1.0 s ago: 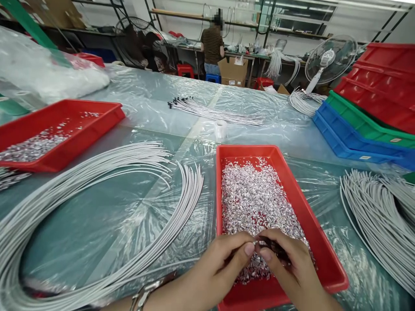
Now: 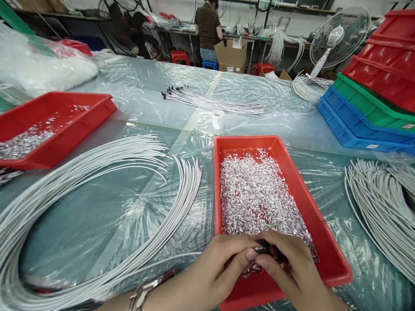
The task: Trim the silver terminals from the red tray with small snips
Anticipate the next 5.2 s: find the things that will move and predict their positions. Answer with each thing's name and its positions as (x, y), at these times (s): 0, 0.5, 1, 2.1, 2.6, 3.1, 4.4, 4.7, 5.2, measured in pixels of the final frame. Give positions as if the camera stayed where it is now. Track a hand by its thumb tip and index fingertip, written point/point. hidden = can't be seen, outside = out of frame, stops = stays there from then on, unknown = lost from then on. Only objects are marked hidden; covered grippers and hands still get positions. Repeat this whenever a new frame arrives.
small dark snips: (272, 251) (271, 253) (271, 255) (271, 256) (271, 255) (272, 254) (272, 256) (272, 255) (294, 261)
white cable: (175, 257) (176, 255) (179, 250) (183, 247) (183, 247) (183, 247) (186, 245) (187, 245) (183, 248)
left hand: (254, 250)/(253, 272) (256, 257)/(261, 275) (252, 255)/(256, 275) (253, 259)/(257, 274) (251, 256)/(249, 280) (254, 258)/(246, 282) (254, 261)/(255, 280) (255, 257)/(247, 280) (252, 252)/(246, 280)
right hand: (258, 255)/(254, 250) (259, 257)/(255, 251) (258, 260)/(253, 251) (256, 259)/(254, 251) (259, 263)/(255, 254) (258, 259)/(254, 252) (261, 262)/(257, 254) (261, 262)/(257, 255) (265, 254)/(270, 244)

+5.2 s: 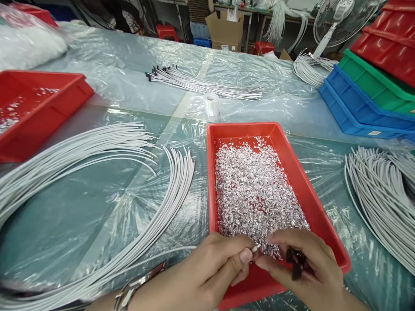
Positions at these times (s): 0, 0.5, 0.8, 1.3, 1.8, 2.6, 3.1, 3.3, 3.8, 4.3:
small dark snips: (296, 261) (287, 301) (277, 306) (277, 307) (295, 257) (293, 255) (290, 248) (288, 245) (286, 242) (284, 248)
left hand: (250, 251)/(242, 282) (250, 254)/(247, 290) (251, 252)/(252, 288) (254, 256)/(248, 292) (255, 263)/(250, 275) (254, 261)/(248, 276) (256, 254)/(250, 275) (254, 254)/(247, 276) (254, 252)/(247, 275) (255, 254)/(251, 275)
right hand: (264, 252)/(269, 242) (272, 262)/(260, 250) (270, 266)/(257, 256) (270, 268)/(257, 260) (257, 266)/(263, 266) (263, 259)/(263, 268) (260, 255)/(265, 262) (259, 252)/(265, 260) (259, 248)/(266, 258) (256, 251)/(266, 257)

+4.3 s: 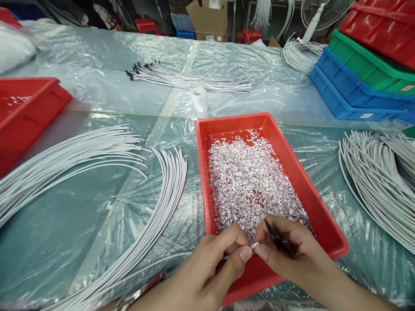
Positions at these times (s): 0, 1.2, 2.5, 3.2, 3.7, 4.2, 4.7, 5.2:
small dark snips: (280, 239) (273, 233) (275, 238) (283, 218) (275, 217) (268, 216) (269, 226) (272, 230)
white cable: (164, 257) (163, 263) (158, 275) (139, 294) (149, 309) outside hidden hidden
left hand: (250, 248)/(248, 269) (250, 243)/(244, 269) (246, 239)/(236, 275) (252, 244)/(248, 266) (205, 298)/(204, 295) (182, 282)/(179, 281) (170, 233)/(171, 226) (167, 226)/(165, 219)
right hand: (252, 245)/(263, 250) (250, 248)/(262, 252) (251, 246)/(263, 256) (263, 212)/(268, 232) unknown

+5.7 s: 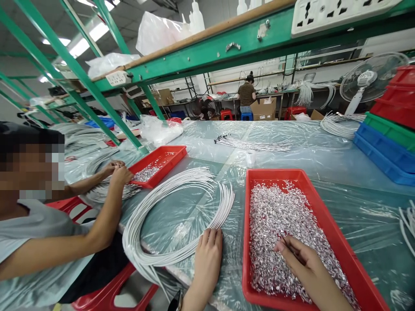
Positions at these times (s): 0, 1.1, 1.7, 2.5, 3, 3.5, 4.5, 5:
small dark snips: (292, 249) (295, 251) (294, 251) (276, 248) (272, 248) stops
white cable: hidden (205, 233) (208, 242) (211, 242) (214, 243) stops
left hand: (221, 238)/(221, 231) (241, 206)/(241, 216) (254, 224)/(263, 239) (262, 242)/(265, 256) (261, 247)/(264, 260) (258, 242)/(261, 258) (260, 243)/(265, 252) (256, 248)/(265, 244)
right hand: (276, 242)/(278, 255) (278, 241)/(280, 254) (274, 241)/(276, 247) (267, 250)/(265, 247) (262, 248)/(261, 243) (264, 252)/(262, 246) (263, 254)/(260, 245) (261, 250)/(260, 242)

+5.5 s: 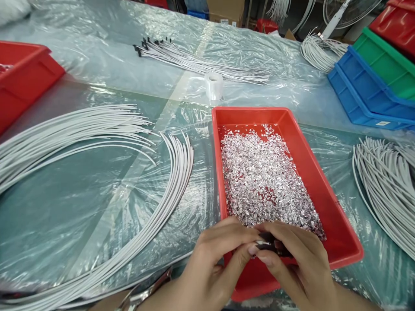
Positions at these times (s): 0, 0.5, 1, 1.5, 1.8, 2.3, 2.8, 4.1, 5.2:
small dark snips: (272, 244) (272, 245) (273, 243) (272, 242) (273, 242) (304, 254) (290, 293) (282, 291) (308, 258)
white cable: (171, 262) (178, 256) (177, 256) (183, 251) (183, 251) (177, 256) (173, 262) (170, 266) (170, 271)
left hand: (253, 244)/(271, 252) (252, 246)/(272, 250) (254, 243)/(278, 246) (251, 245)/(280, 244) (255, 243)/(280, 243) (253, 239)/(270, 247) (257, 243)/(274, 247) (255, 248)/(264, 261) (257, 244)/(265, 265)
right hand: (263, 251)/(258, 235) (263, 252)/(259, 233) (265, 249)/(259, 234) (267, 253)/(258, 237) (268, 247)/(258, 233) (276, 242)/(277, 231) (281, 258)/(268, 240) (284, 260)/(268, 246) (274, 243)/(273, 249)

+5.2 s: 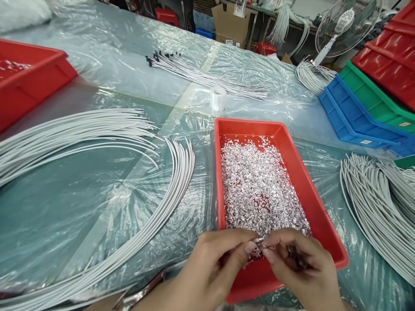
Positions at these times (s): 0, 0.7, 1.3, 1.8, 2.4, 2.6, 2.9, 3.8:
small dark snips: (297, 257) (290, 236) (291, 236) (287, 237) stops
white cable: (171, 267) (177, 261) (179, 264) (180, 264) (182, 259) (183, 259) (184, 258) (186, 257)
left hand: (253, 244)/(259, 264) (248, 252)/(268, 249) (251, 247)/(262, 243) (250, 250)/(260, 261) (248, 253)/(258, 252) (250, 254)/(257, 251) (251, 256)/(258, 254) (252, 249)/(263, 255)
right hand: (268, 245)/(267, 249) (263, 243)/(263, 249) (260, 241)/(264, 247) (258, 244)/(262, 248) stops

